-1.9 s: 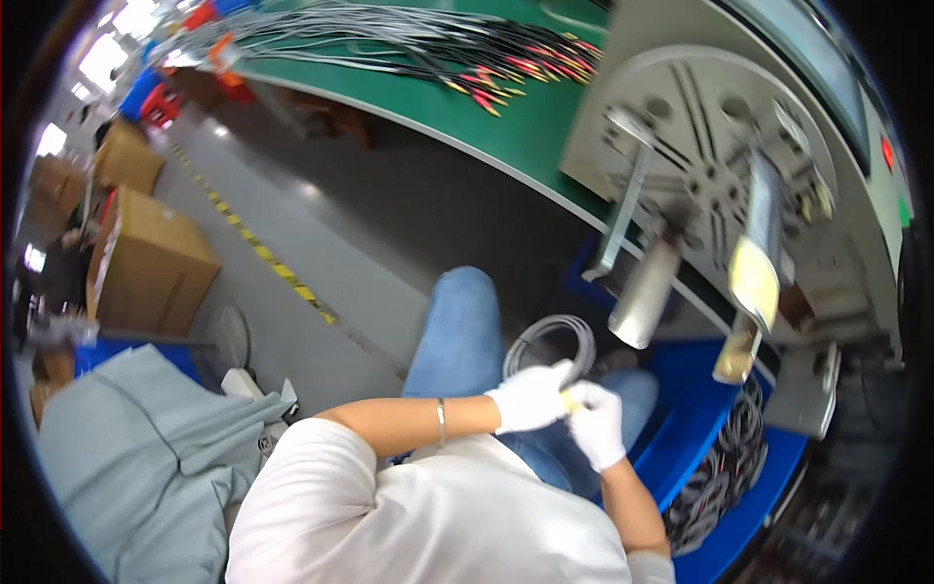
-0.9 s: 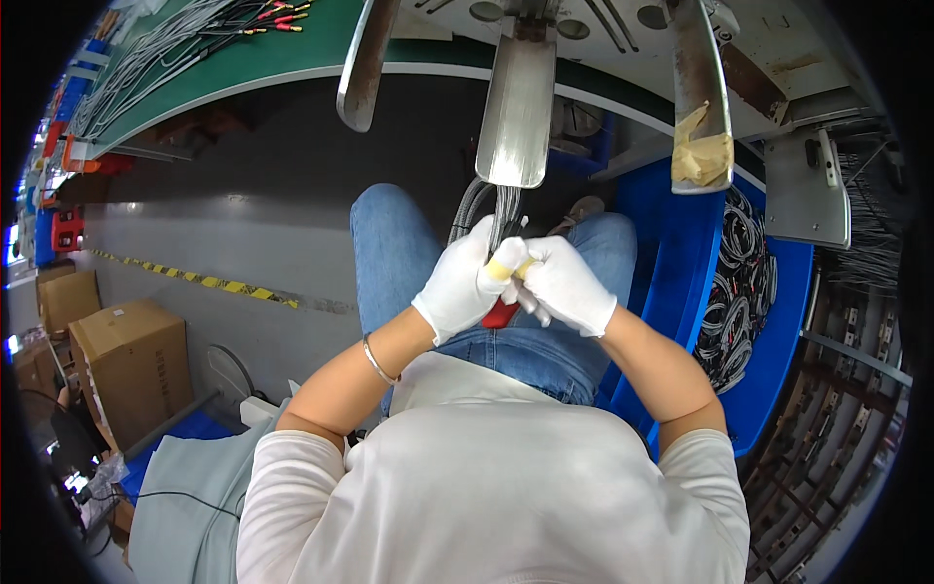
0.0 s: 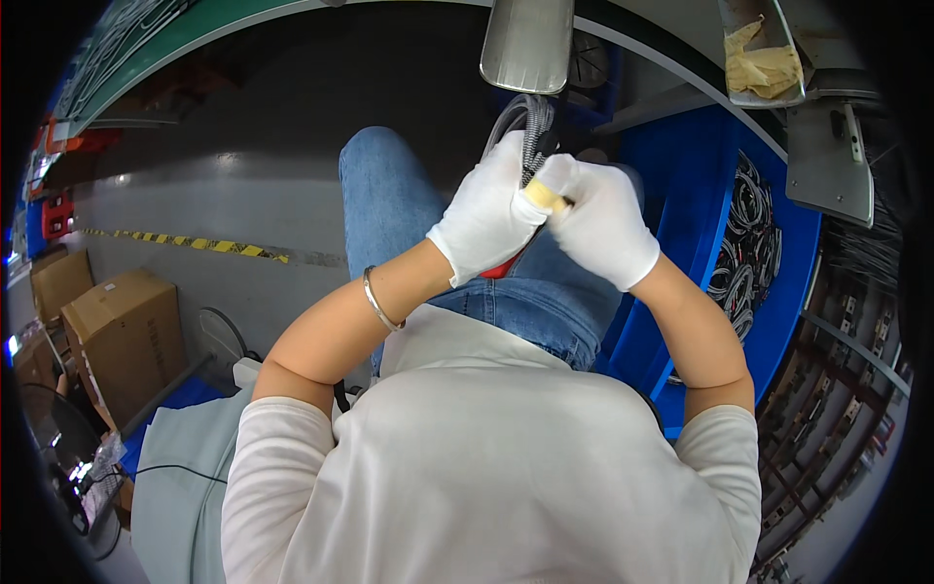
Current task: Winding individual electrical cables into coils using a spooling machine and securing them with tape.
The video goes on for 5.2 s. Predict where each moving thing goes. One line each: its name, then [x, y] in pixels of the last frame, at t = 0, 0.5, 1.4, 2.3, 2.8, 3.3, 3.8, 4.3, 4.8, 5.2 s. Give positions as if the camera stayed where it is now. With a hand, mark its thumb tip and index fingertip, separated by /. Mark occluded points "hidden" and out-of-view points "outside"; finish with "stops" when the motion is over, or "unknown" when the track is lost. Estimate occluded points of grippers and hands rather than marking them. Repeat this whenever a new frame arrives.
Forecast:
grey braided cable: [530, 134] [526, 150] [538, 162] [558, 247] [764, 305] hidden hidden hidden hidden hidden
left hand: [570, 162]/[537, 172] [549, 167]/[546, 176] [535, 154]/[539, 208] [555, 210]/[538, 191] [522, 243]/[529, 201] [456, 266]/[464, 259] [476, 256]/[477, 243] [223, 66]/[228, 69] outside unknown
right hand: [531, 187]/[534, 215] [520, 217]/[522, 236] [554, 138]/[563, 116] [568, 249]/[570, 246] [777, 311]/[787, 314] [609, 273]/[605, 261] [585, 289]/[588, 287] [598, 267]/[588, 269] [604, 212]/[602, 214] [601, 230]/[605, 235]

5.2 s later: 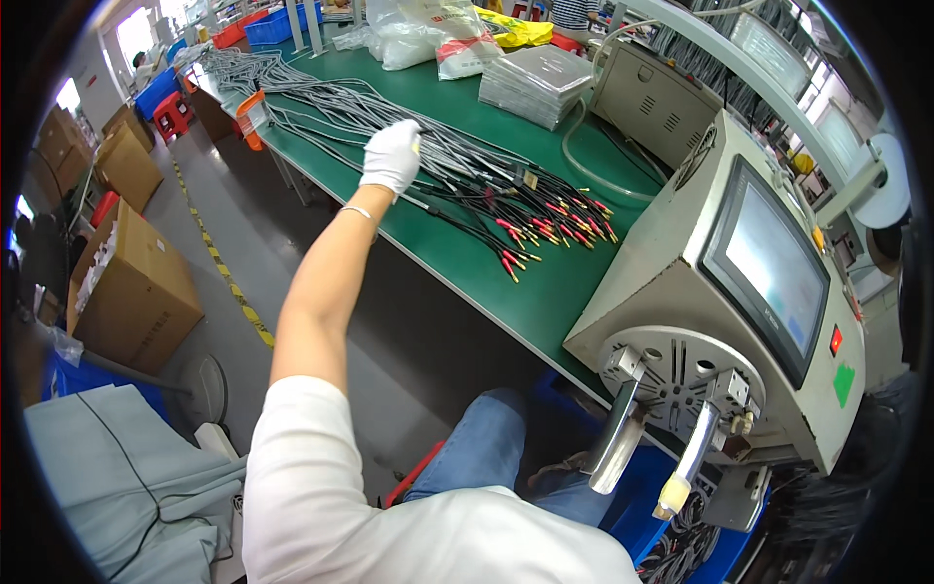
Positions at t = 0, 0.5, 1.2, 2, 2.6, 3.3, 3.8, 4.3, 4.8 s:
grey braided cable: [420, 145] [586, 71] [665, 247] [688, 365] [633, 350] [639, 353] [633, 359] [629, 381] [633, 400]
left hand: [417, 136]/[417, 132] [564, 95]/[563, 62] [699, 451]/[711, 451] [643, 368]/[646, 357] [515, 332]/[513, 326] [472, 333]/[473, 326] [429, 341]/[439, 334] [465, 340]/[473, 336] [506, 362]/[516, 360]
right hand: [576, 516]/[577, 519] [631, 494]/[632, 493] [728, 499]/[739, 494] [713, 417]/[716, 428] [728, 420]/[721, 429] [740, 486]/[727, 483] [740, 492]/[727, 489] stops

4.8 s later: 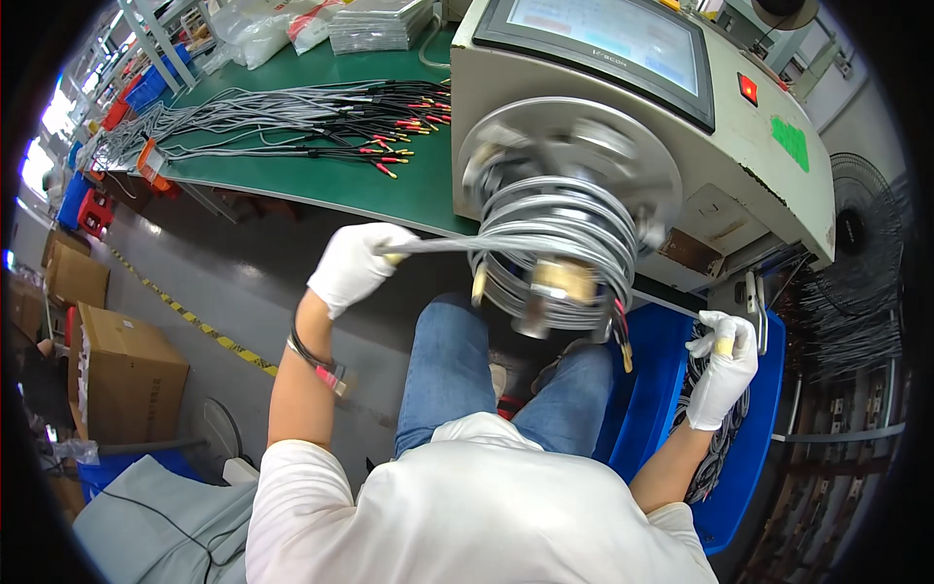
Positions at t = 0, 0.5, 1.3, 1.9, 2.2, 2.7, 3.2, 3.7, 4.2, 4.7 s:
grey braided cable: [553, 244] [553, 242] [527, 407] [652, 398] [654, 395] [662, 378] [651, 392] [666, 355] [663, 378] [684, 395]
left hand: [399, 251]/[409, 246] [451, 311]/[468, 232] [502, 372]/[495, 384] [641, 394]/[628, 388] [652, 368]/[646, 363] [650, 366]/[641, 363] [637, 375]/[628, 369] [668, 344]/[663, 344] [656, 367]/[651, 362] [670, 386]/[674, 376]
right hand: [730, 314]/[710, 319] [680, 339]/[692, 288] [561, 396]/[589, 350] [663, 387]/[673, 385] [658, 408]/[666, 414] [701, 398]/[690, 402] [711, 425]/[726, 396] [675, 389]/[677, 358] [660, 390]/[667, 374] [683, 409]/[687, 409]

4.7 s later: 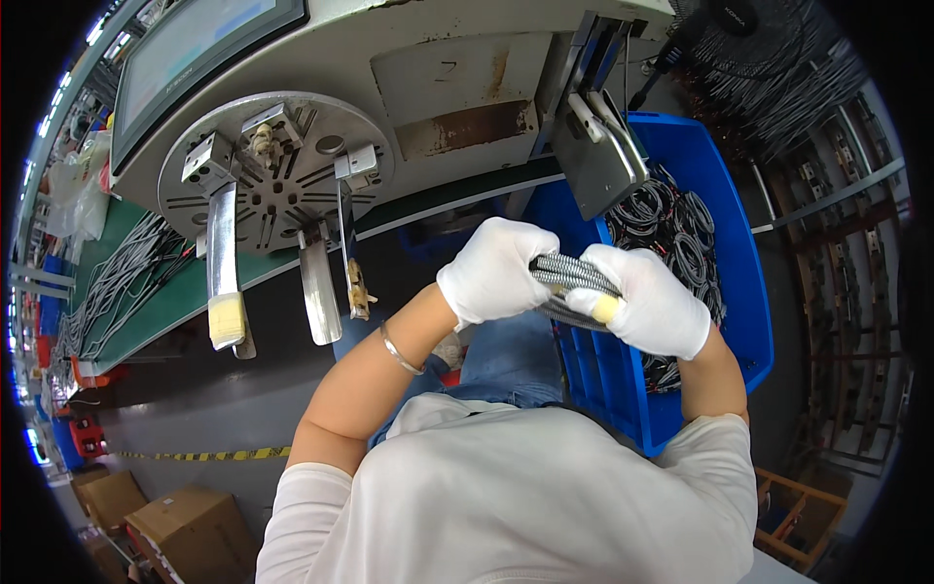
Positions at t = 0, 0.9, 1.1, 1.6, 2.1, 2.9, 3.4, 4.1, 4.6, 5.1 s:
grey braided cable: [572, 285] [633, 310] [634, 322] [710, 296] [612, 76] [644, 273] [608, 277] [585, 280] [591, 285] [592, 270]
left hand: [552, 281]/[550, 268] [612, 283]/[597, 249] [626, 271]/[613, 260] [672, 214]/[663, 147] [579, 81]/[573, 70] [581, 208]/[585, 160] [594, 289]/[596, 224] [571, 295]/[552, 287] [585, 309]/[556, 306] [590, 319]/[569, 328]
right hand: [570, 307]/[583, 299] [659, 271]/[629, 236] [629, 269]/[632, 197] [702, 156]/[688, 163] [593, 85]/[600, 76] [676, 156]/[676, 138] [633, 261]/[622, 236] [605, 284]/[601, 266] [599, 265]/[601, 254] [609, 247]/[621, 246]

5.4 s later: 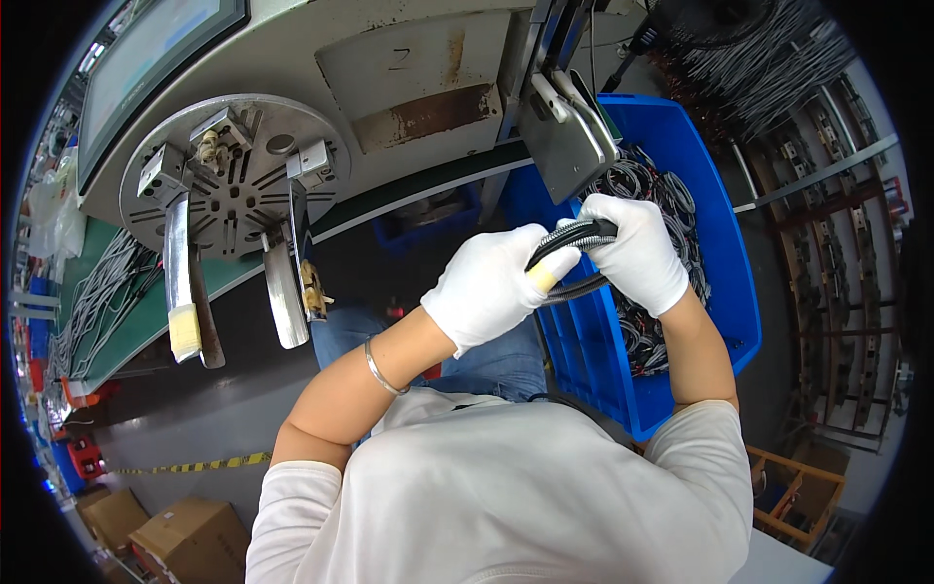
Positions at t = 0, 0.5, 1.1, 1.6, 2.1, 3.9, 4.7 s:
grey braided cable: [574, 251] [568, 254] [694, 123] [603, 56] [581, 59] [653, 216] hidden
left hand: [575, 263]/[546, 260] [588, 258]/[541, 255] [629, 236]/[621, 199] [567, 65]/[562, 83] [542, 71]/[531, 54] [292, 323]/[288, 316] [135, 264]/[136, 260]
right hand: [579, 233]/[588, 231] [578, 231]/[550, 192] [741, 105]/[721, 86] [611, 64]/[612, 90] [576, 51]/[572, 59] [654, 194]/[646, 198] [651, 275]/[650, 269]

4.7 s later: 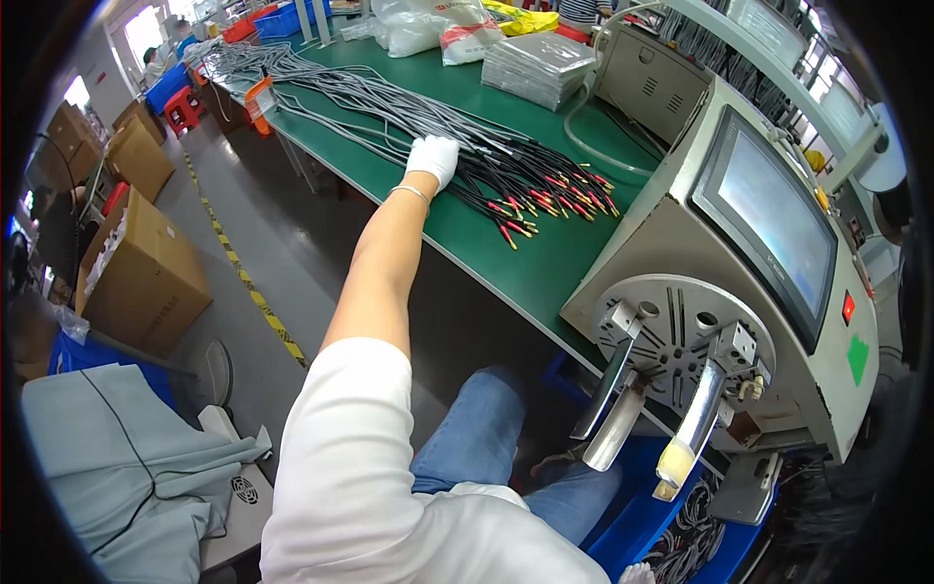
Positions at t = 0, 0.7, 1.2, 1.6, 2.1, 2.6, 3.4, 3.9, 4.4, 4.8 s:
grey braided cable: [423, 146] [522, 350] [613, 347] [696, 338] [678, 335] [601, 304] [644, 339] [638, 357] [636, 370] [653, 391]
left hand: [440, 151]/[441, 148] [650, 498]/[655, 489] [674, 467]/[698, 462] [683, 357]/[710, 343] [631, 333]/[645, 313] [485, 300]/[500, 292] [477, 305]/[482, 299] [469, 323]/[474, 316] [469, 330]/[473, 323] [554, 367]/[562, 344]
right hand: [650, 566]/[654, 562] [711, 540]/[700, 530] [697, 499]/[719, 484] [703, 402]/[713, 412] [716, 391]/[723, 401] [742, 424]/[741, 418] [754, 472]/[745, 468] stops

